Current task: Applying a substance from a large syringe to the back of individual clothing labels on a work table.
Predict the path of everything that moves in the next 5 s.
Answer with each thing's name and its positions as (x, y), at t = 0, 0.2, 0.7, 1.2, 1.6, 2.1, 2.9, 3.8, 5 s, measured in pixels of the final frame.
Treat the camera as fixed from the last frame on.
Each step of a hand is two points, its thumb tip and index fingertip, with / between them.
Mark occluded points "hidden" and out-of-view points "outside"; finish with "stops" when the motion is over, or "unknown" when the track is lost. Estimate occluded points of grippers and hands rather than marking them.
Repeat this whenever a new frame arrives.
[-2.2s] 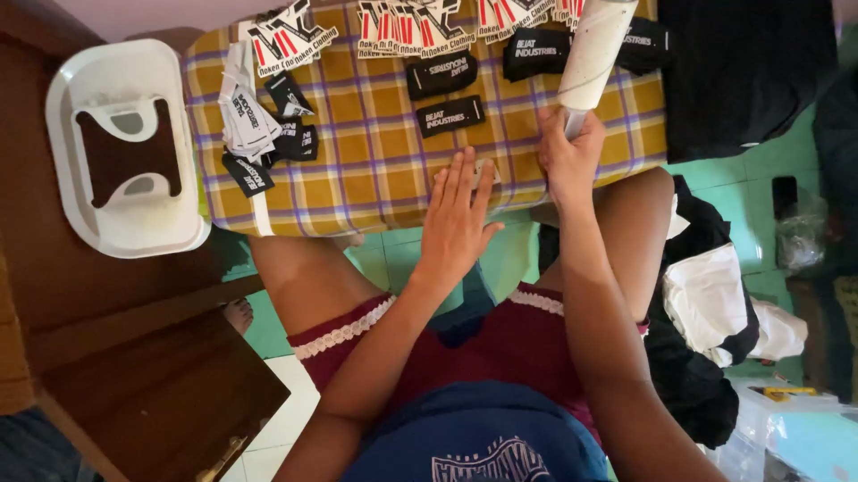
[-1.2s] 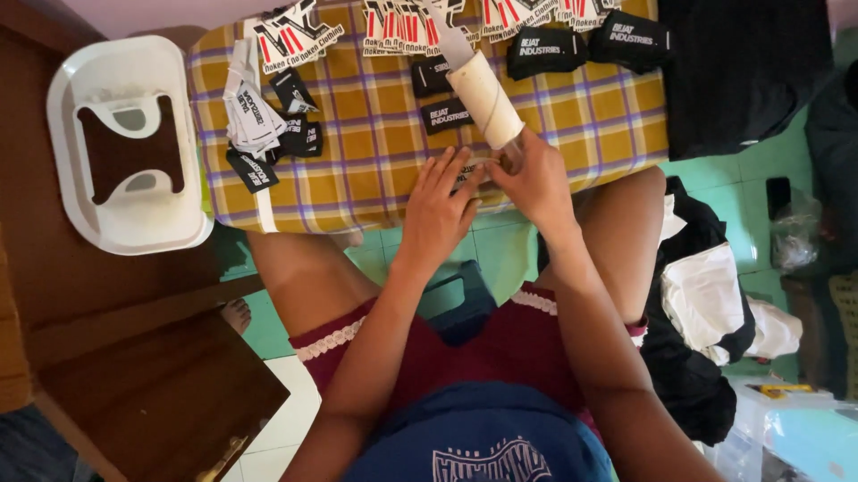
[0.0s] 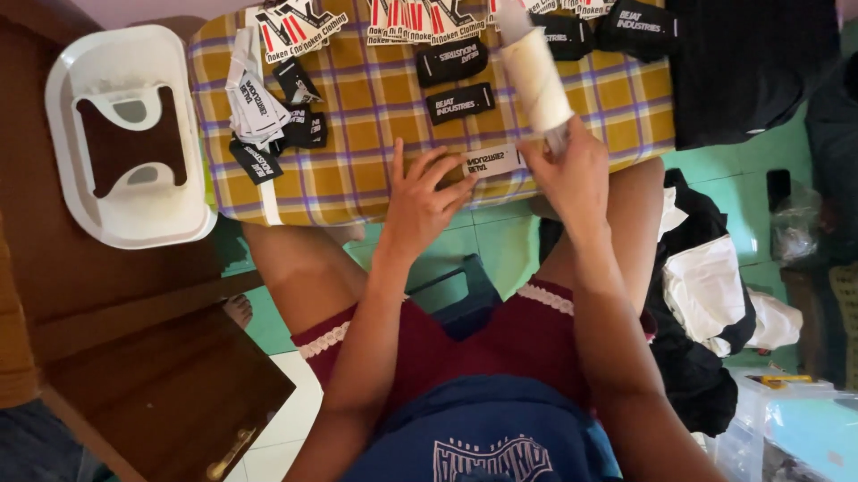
large syringe with cardboard tube sleeve: (536, 80) (524, 129) (485, 163) (527, 151) (593, 149) (484, 170) (579, 148) (541, 144) (479, 161)
black clothing label with white back: (489, 162) (486, 161) (508, 155) (489, 160) (495, 165) (511, 160) (480, 135) (465, 136) (505, 150)
left hand: (473, 184)/(475, 180) (474, 184)/(471, 166) (468, 185)/(467, 157) (471, 182)/(469, 176) (474, 183)/(468, 181) (476, 178)/(465, 180) (452, 145)/(450, 147) (440, 134)/(436, 120) (463, 164)/(457, 162)
right hand: (516, 147)/(555, 142) (560, 189)/(525, 196) (505, 209)/(487, 226) (541, 209)/(518, 224) (580, 195)/(554, 202) (506, 215)/(491, 228) (567, 192)/(545, 196) (538, 188)/(518, 193) (495, 209)/(481, 220)

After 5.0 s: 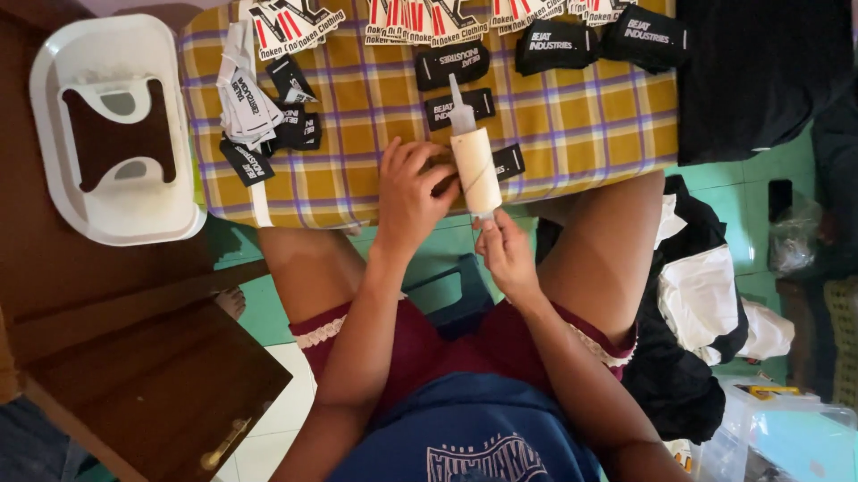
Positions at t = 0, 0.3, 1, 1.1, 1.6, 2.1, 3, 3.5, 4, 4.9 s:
large syringe with cardboard tube sleeve: (476, 171) (518, 157) (502, 175) (518, 175) (601, 136) (540, 82) (496, 46) (504, 39) (543, 33) (585, 49)
black clothing label with white back: (503, 163) (483, 169) (479, 170) (484, 172) (489, 171) (482, 171) (460, 107) stops
black clothing label with white back: (290, 79) (290, 79) (290, 79) (290, 79) (290, 79) (290, 79) (290, 79) (290, 79) (290, 79) (430, 162)
left hand: (459, 175)/(454, 172) (471, 183)/(454, 172) (469, 179)/(457, 167) (469, 180)/(457, 168) (479, 183)/(456, 158) (466, 170)/(458, 166) (432, 103)/(432, 99) (428, 94)/(423, 96) (400, 106)/(396, 115) (425, 174)/(437, 171)
right hand: (491, 221)/(476, 231) (528, 215)/(508, 229) (509, 231)/(491, 239) (519, 229)/(500, 236) (534, 194)/(553, 194) (502, 155)/(536, 148) (481, 92)/(512, 100) (485, 90)/(513, 92) (517, 90)/(523, 97) (527, 113)/(533, 132)

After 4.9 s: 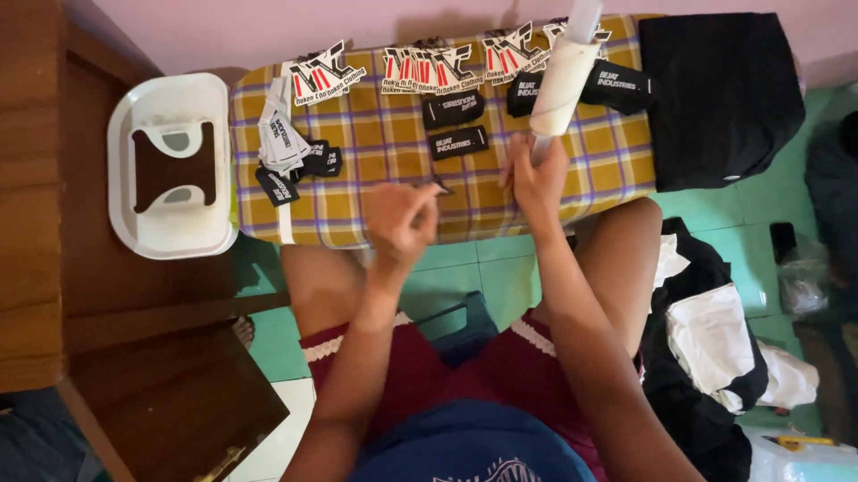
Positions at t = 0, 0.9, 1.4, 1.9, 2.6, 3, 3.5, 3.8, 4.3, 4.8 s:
large syringe with cardboard tube sleeve: (562, 86) (564, 125) (528, 126) (504, 171) (562, 205) (487, 201) (490, 201) (491, 199) (491, 200) (482, 200)
black clothing label with white back: (434, 186) (488, 188) (484, 188) (477, 195) (488, 192) stops
left hand: (429, 194)/(439, 190) (467, 187)/(473, 180) (466, 191)/(461, 184) (462, 197)/(462, 191) (465, 196)/(463, 188) (467, 201)/(461, 186) (494, 355)/(567, 367) (447, 286)/(451, 291) (450, 184)/(466, 185) (458, 199)/(458, 194)
right hand: (517, 139)/(522, 155) (503, 184)/(534, 191) (501, 179)/(524, 177) (514, 216)/(490, 225) (544, 249)/(529, 254) (490, 241)/(482, 255) (496, 240)/(485, 257) (497, 240)/(487, 257) (495, 240)/(481, 251) (482, 239)/(467, 264)

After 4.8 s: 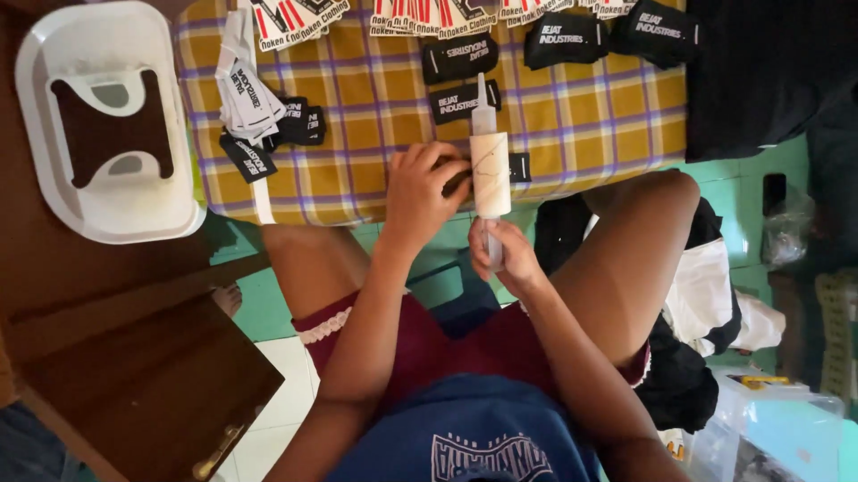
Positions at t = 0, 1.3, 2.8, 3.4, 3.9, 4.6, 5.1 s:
large syringe with cardboard tube sleeve: (491, 174) (495, 180) (607, 113) (527, 93) (529, 87) (505, 32) (507, 28)
black clothing label with white back: (499, 170) (499, 163) (499, 164) (495, 174) (494, 171) (465, 106) (463, 101)
left hand: (466, 176)/(466, 170) (469, 178)/(459, 160) (481, 185)/(475, 148) (483, 196)/(469, 165) (471, 159)/(466, 168) (436, 91)/(437, 95) (440, 86)/(435, 90)
right hand: (490, 219)/(472, 245) (497, 227)/(494, 246) (546, 159)/(568, 177) (521, 156)/(549, 160) (519, 155)/(545, 152) (490, 86)/(511, 96) (494, 84)/(516, 93)

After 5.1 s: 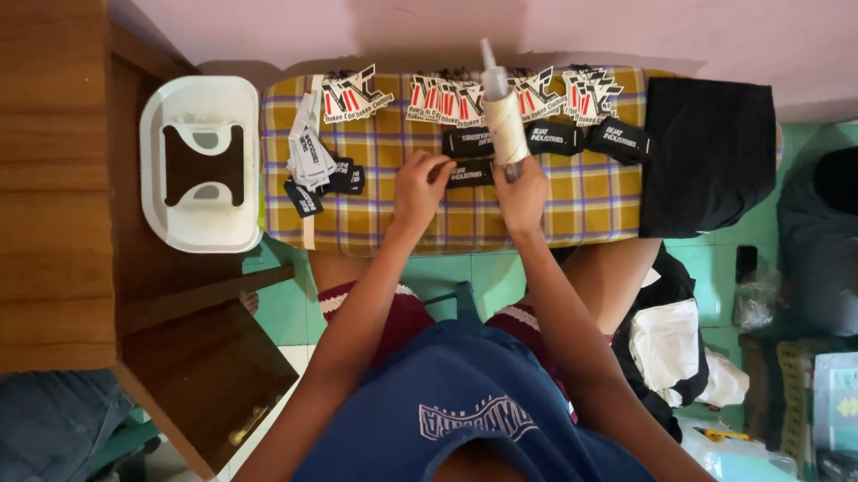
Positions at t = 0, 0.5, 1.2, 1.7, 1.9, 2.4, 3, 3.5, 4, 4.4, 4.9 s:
large syringe with cardboard tube sleeve: (505, 127) (545, 165) (548, 158) (547, 156) (545, 157) (544, 155) (549, 179) (523, 164) (538, 176) (563, 196) (499, 234)
black clothing label with white back: hidden hidden hidden (310, 153) (310, 153) (316, 154) (415, 187) (473, 221) (491, 211) (503, 213) (517, 227)
pile of white-backed labels: (310, 157) (310, 157) (310, 157) (320, 161) (324, 165) (331, 173) (323, 168) stops
left hand: (453, 163)/(449, 164) (353, 181)/(348, 175) (337, 173)/(329, 168) (321, 173)/(317, 160) (325, 173)/(317, 163) (318, 169)/(317, 164) (391, 171)/(386, 159) (467, 203)/(454, 170) (484, 201)/(482, 179) (486, 233)/(490, 229) (477, 225)/(476, 219)
right hand: (493, 164)/(509, 172) (533, 190)/(542, 211) (534, 189)/(542, 207) (535, 189)/(542, 206) (535, 189)/(541, 207) (534, 190)/(541, 208) (514, 204)/(519, 224) (480, 227)/(511, 229) (503, 222)/(518, 230) (517, 220)/(538, 225) (499, 265)/(484, 283)

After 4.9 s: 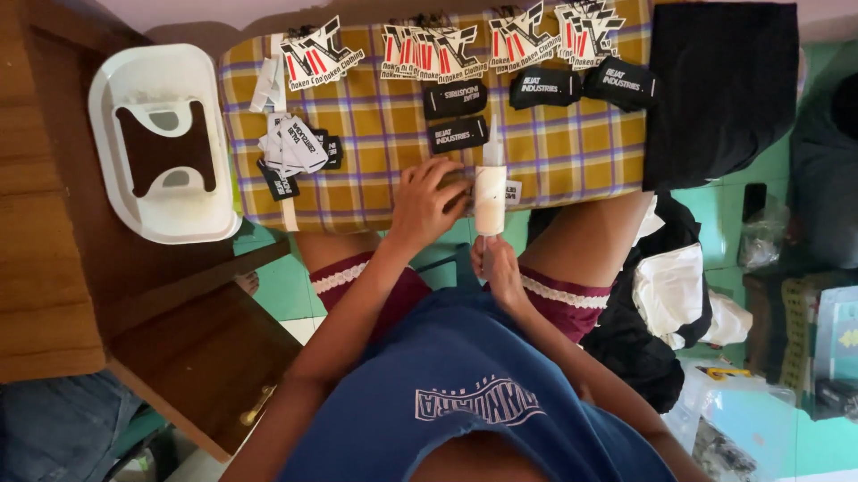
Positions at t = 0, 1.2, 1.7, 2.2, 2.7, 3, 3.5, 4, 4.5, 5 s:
large syringe with cardboard tube sleeve: (491, 199) (541, 198) (487, 200) (526, 191) (535, 196) (485, 193) (482, 191) stops
black clothing label with white back: (508, 193) (493, 188) (505, 188) (490, 188) (493, 191) (502, 190) (504, 193) stops
left hand: (465, 193)/(464, 187) (468, 199)/(465, 185) (470, 199)/(462, 188) (469, 198)/(465, 188) (471, 201)/(466, 171) (461, 203)/(456, 163) (495, 247)/(479, 167) (477, 227)/(478, 167) (473, 224)/(442, 209) (488, 232)/(489, 238)
right hand: (492, 234)/(477, 252) (536, 234)/(523, 245) (489, 234)/(483, 257) (525, 227)/(515, 245) (533, 232)/(516, 235) (488, 231)/(477, 243) (474, 238)/(472, 242) (490, 246)/(489, 234) (504, 206)/(505, 186) (506, 204)/(506, 187)

